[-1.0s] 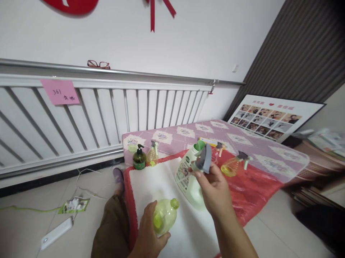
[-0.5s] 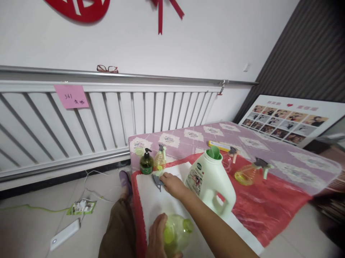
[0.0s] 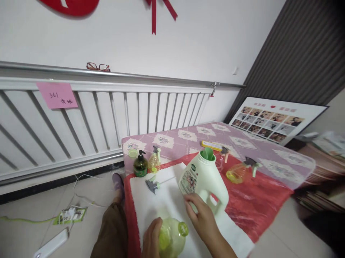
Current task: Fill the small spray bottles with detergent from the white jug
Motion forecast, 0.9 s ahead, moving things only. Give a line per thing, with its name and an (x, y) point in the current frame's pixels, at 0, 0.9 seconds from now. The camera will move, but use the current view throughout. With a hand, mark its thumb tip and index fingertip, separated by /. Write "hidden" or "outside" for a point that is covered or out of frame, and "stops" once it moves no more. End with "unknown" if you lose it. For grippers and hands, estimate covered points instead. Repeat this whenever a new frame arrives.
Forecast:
round yellow-green spray bottle: (172, 237) (173, 217)
white detergent jug: (204, 182) (215, 197)
left hand: (165, 253)/(159, 222) (170, 234)/(164, 204)
right hand: (187, 201)/(184, 198) (213, 196)/(212, 191)

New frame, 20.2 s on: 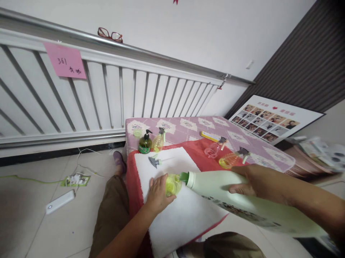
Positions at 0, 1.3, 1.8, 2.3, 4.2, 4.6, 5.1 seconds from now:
gray trigger spray head: (154, 162) (154, 162) (154, 162) (154, 162) (154, 164) (154, 168) (162, 162)
white detergent jug: (248, 199) (248, 200) hidden hidden (203, 159) stops

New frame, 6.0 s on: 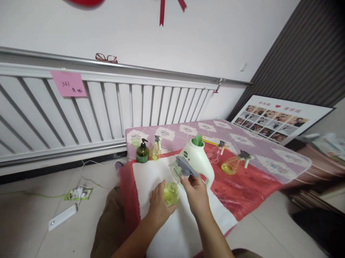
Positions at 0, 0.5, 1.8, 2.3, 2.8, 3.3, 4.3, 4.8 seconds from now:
gray trigger spray head: (186, 168) (177, 179) (177, 183) (178, 183) (175, 183) (176, 183) (172, 183) (178, 186)
left hand: (173, 206)/(164, 181) (171, 204)/(165, 183) (168, 201)/(165, 186) (168, 199)/(165, 184) (169, 200)/(165, 184) (168, 200)/(164, 185) (171, 205)/(164, 184) (171, 205)/(165, 183)
right hand: (181, 175)/(183, 168) (174, 186)/(173, 183) (174, 191)/(173, 183) (170, 187)/(175, 186) (173, 190)/(174, 182) (170, 187)/(175, 186) (175, 184)/(172, 184) (183, 176)/(168, 176)

